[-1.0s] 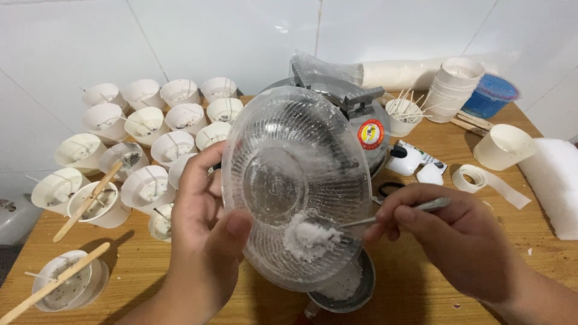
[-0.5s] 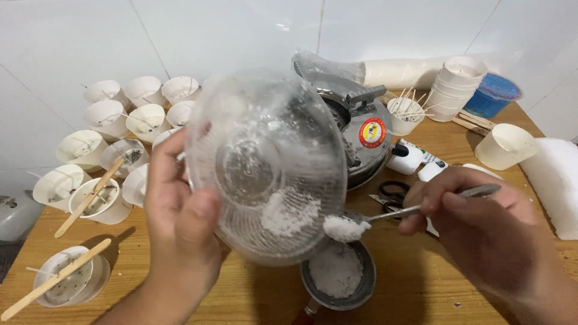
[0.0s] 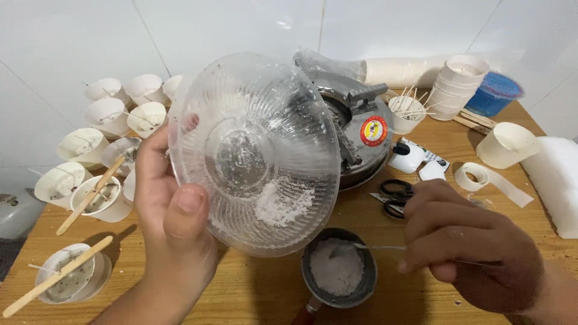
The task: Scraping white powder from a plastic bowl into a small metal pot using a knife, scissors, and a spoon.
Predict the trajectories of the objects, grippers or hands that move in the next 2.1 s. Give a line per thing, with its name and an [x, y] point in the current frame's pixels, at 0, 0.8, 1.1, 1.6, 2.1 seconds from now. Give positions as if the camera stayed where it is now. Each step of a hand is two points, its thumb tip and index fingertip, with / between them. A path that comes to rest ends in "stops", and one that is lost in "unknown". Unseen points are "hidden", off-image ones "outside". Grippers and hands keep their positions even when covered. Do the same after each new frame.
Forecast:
clear ribbed plastic bowl: [254, 155] [299, 187] [301, 190] [308, 196] [298, 187]
metal spoon: [397, 248] [371, 221] [367, 244] [355, 272] [386, 248]
left hand: [196, 189]/[186, 124] [241, 227]/[241, 146] [242, 228]/[245, 146] [249, 228]/[252, 147] [234, 218]/[243, 147]
right hand: [440, 270]/[403, 266] [416, 241]/[384, 225] [416, 268]/[386, 269] [424, 308]/[383, 300] [456, 283]/[416, 283]

